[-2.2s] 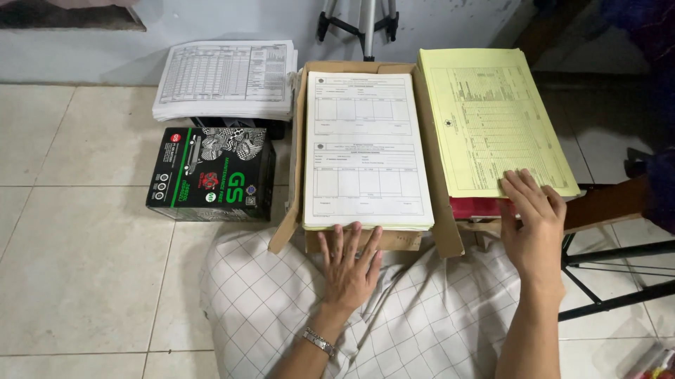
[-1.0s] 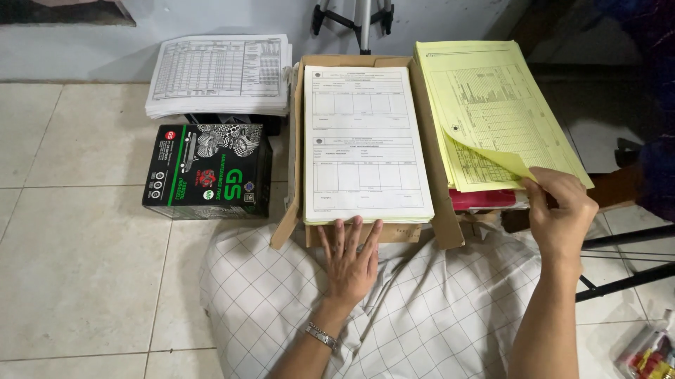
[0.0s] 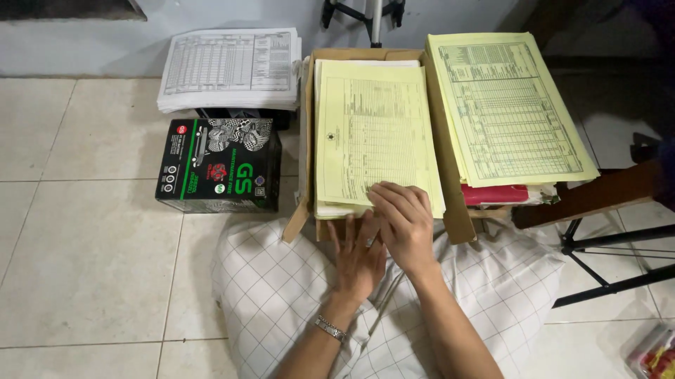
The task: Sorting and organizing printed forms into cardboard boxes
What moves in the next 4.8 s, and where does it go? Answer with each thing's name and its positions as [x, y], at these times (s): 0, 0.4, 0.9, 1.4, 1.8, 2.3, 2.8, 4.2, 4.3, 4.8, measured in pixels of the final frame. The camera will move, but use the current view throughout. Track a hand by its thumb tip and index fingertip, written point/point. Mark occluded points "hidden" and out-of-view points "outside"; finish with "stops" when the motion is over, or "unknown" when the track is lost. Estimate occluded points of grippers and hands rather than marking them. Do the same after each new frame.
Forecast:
left hand: [382, 243]/[387, 226] [379, 240]/[388, 222] [366, 232]/[367, 212] [353, 230]/[343, 208] [353, 228]/[344, 209] [352, 230]/[344, 209] [352, 232]/[344, 211] [267, 116]/[285, 87] [264, 114]/[285, 86] [265, 104]/[285, 80]
right hand: [377, 200]/[368, 195] [389, 209]/[389, 190] [390, 231]/[401, 213] [410, 227]/[422, 209] [412, 226]/[425, 206] [412, 227]/[424, 208] [415, 226]/[427, 209] [397, 238]/[399, 227] stops

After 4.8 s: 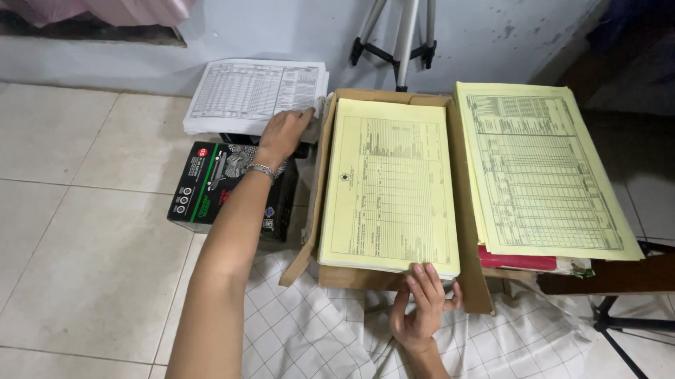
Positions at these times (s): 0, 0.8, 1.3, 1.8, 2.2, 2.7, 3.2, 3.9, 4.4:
white printed table form: [256, 91] [257, 96] [255, 97] [263, 93] [326, 75] [396, 208] [396, 205] [394, 187] [395, 185]
left hand: [285, 131]/[308, 109] [293, 132]/[291, 123] [297, 133]/[291, 126] [265, 102]/[262, 108] [295, 117]/[313, 93] [321, 248]/[357, 246] [380, 315]/[383, 287] [379, 297]/[372, 272] [375, 294]/[369, 268]
right hand: [406, 287]/[410, 278] [408, 285]/[408, 276] [408, 287]/[406, 277] [409, 286]/[408, 278] [407, 285]/[408, 280] [423, 296]/[442, 296] [398, 302]/[405, 290] [392, 291]/[413, 270] [393, 291]/[416, 272]

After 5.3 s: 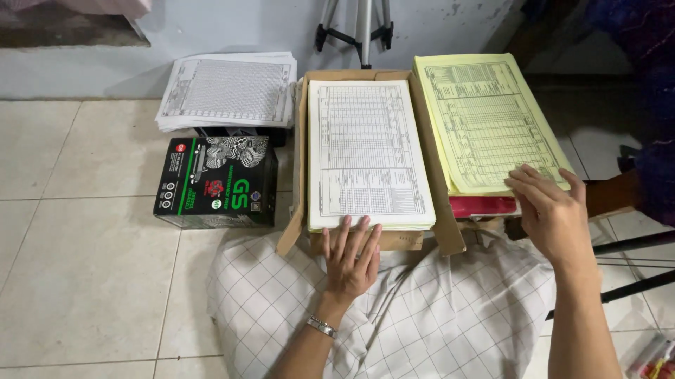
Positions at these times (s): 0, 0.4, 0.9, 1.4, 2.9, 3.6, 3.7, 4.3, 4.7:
yellow printed table form: [487, 121] [485, 117] [490, 120] [483, 109] [367, 153] stops
left hand: [378, 245]/[379, 226] [373, 240]/[377, 224] [372, 241]/[378, 226] [372, 239]/[376, 226] [362, 243]/[359, 221] [323, 234]/[311, 219] stops
right hand: [516, 191]/[509, 181] [536, 179]/[526, 172] [518, 186]/[528, 178] [541, 157]/[532, 141] [386, 223]/[381, 208] [427, 236]/[436, 219] [427, 233]/[433, 216] [422, 227]/[428, 215] [421, 228]/[427, 217]

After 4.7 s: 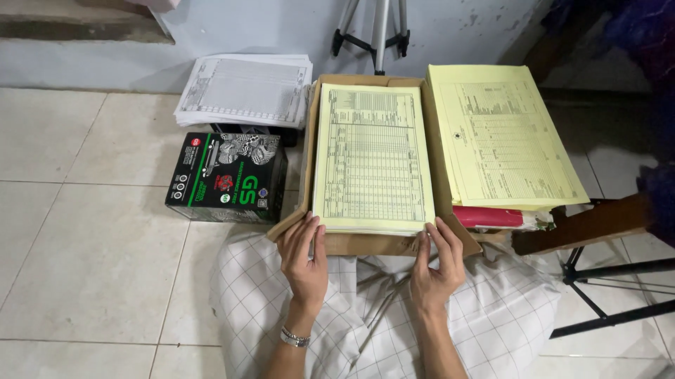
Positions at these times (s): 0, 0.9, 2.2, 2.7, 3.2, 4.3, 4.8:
white printed grid form: [245, 89] [245, 89] [308, 72] [369, 157] [369, 156] stops
yellow printed form with emblem: [502, 134] [502, 134] [502, 134] [502, 134] [502, 134] [492, 133] [478, 139]
left hand: [325, 230]/[318, 219] [277, 130]/[284, 109] [291, 110]/[299, 106] [323, 218]/[337, 206] [336, 230]/[333, 208] [382, 253]/[374, 229] [379, 248]/[378, 228]
right hand: [423, 235]/[429, 224] [322, 292]/[316, 279] [339, 289]/[332, 274] [402, 256]/[423, 245] [387, 246]/[396, 228] [517, 204]/[504, 191] [511, 181]/[498, 178]

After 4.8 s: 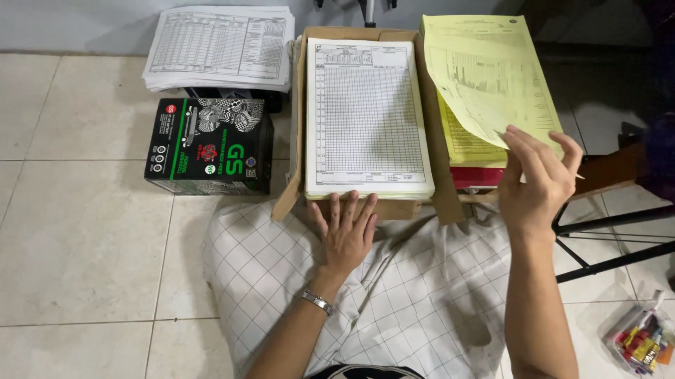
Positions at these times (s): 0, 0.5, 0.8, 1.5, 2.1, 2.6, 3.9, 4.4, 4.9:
yellow printed form with emblem: [483, 95] [367, 110] [364, 114] [368, 116] [369, 117] [368, 126] [369, 121] stops
left hand: [377, 217]/[376, 196] [365, 217]/[359, 194] [366, 216]/[358, 194] [366, 217]/[360, 195] [366, 218]/[360, 195] [359, 219]/[346, 195] [342, 221]/[320, 203] [253, 118]/[253, 105] [263, 86]/[270, 70]
right hand: [517, 140]/[504, 136] [375, 174]/[364, 168] [366, 179]/[358, 174] [364, 178]/[356, 174] [361, 180]/[353, 175] [410, 203]/[414, 185] [430, 214]/[444, 201] [380, 222]/[386, 203] [375, 227]/[382, 205]

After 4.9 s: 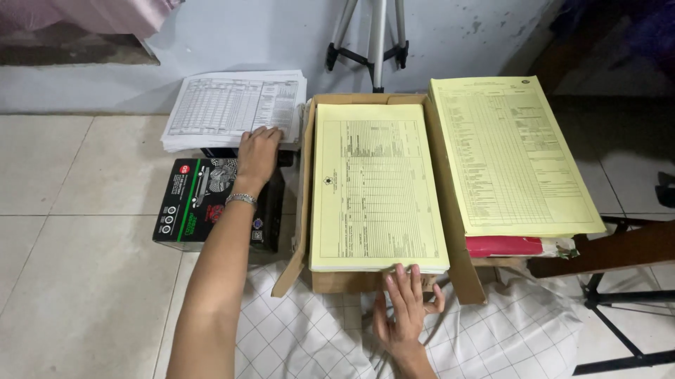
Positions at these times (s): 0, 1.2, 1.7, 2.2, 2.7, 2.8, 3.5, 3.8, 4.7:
white printed table form: [236, 106] [232, 110] [291, 55] [380, 198] [381, 194] [378, 191] [371, 185] stops
left hand: [273, 146]/[280, 131] [249, 118]/[251, 116] [282, 103]/[297, 91] [325, 271]/[343, 260] [383, 306]/[369, 276] [380, 303]/[360, 273] [372, 294]/[352, 269] [369, 295]/[346, 273] [370, 292]/[350, 266]
right hand: [380, 296]/[386, 276] [384, 294]/[383, 277] [392, 299]/[394, 283] [421, 300]/[448, 290] [400, 298]/[417, 278] [398, 296]/[415, 275] [402, 292]/[414, 273] [493, 292]/[506, 285] [533, 226]/[520, 216]

